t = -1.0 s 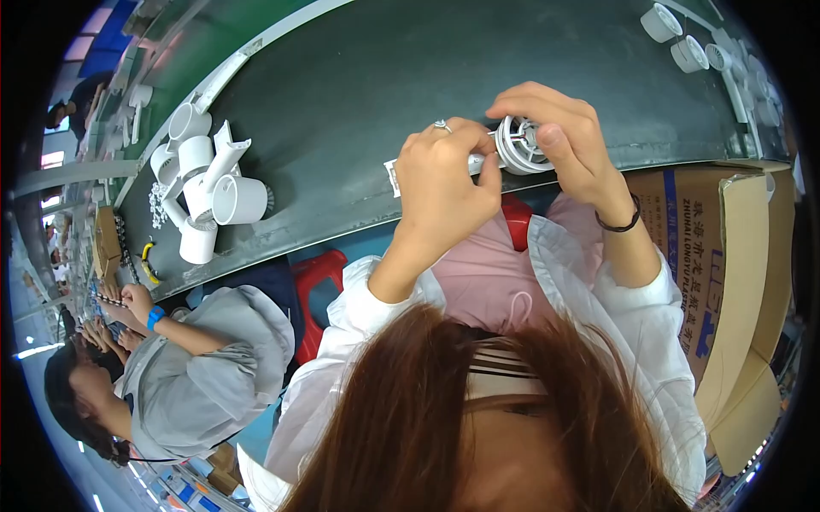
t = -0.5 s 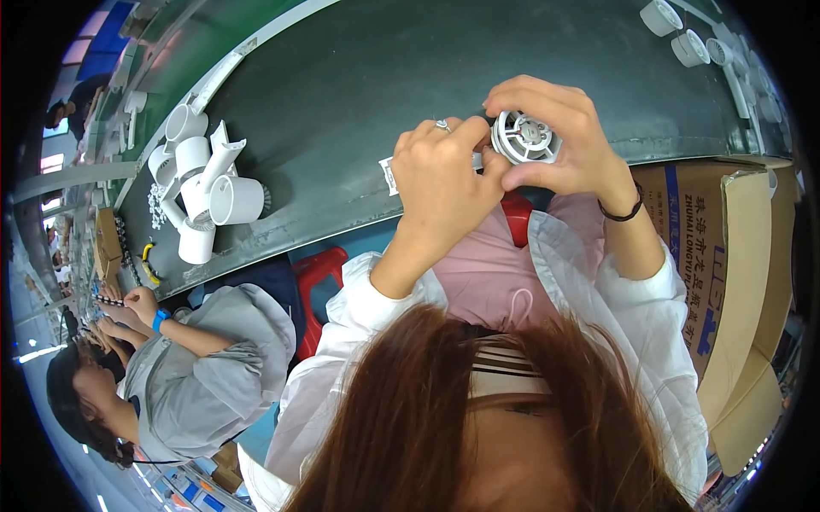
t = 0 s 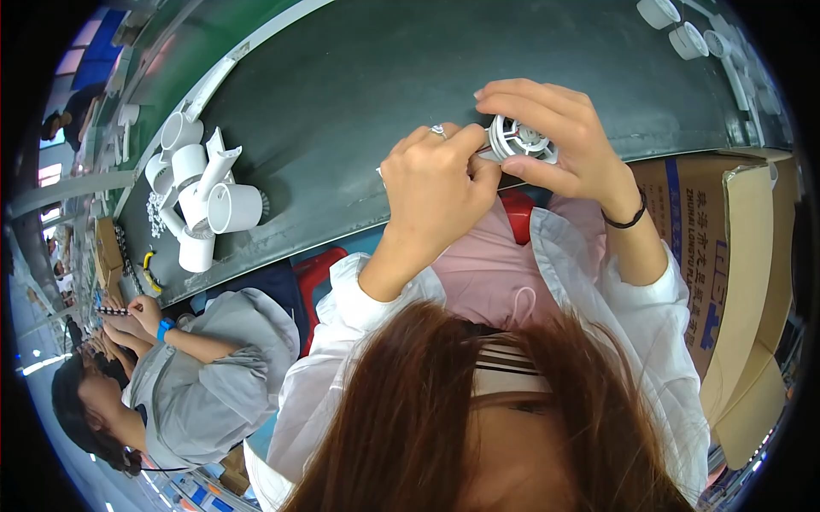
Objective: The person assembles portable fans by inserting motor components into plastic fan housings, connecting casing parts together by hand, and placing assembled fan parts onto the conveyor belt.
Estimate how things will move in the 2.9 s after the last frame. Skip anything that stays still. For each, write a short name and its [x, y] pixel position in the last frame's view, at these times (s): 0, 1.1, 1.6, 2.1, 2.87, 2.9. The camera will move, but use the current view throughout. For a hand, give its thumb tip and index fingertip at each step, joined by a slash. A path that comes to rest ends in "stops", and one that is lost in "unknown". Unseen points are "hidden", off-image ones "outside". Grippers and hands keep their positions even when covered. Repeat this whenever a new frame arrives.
white portable fan housing with motor: [512, 145] [510, 137] [512, 139] [509, 142] [456, 91] [434, 73]
left hand: [473, 156]/[469, 161] [475, 148]/[469, 145] [471, 148]/[466, 148] [468, 151]/[462, 152] [414, 125]/[410, 124] [397, 102]/[392, 103]
right hand: [506, 166]/[493, 107] [572, 153]/[504, 83] [531, 184]/[506, 99] [536, 180]/[495, 100] [482, 126]/[474, 64] [471, 101]/[469, 43]

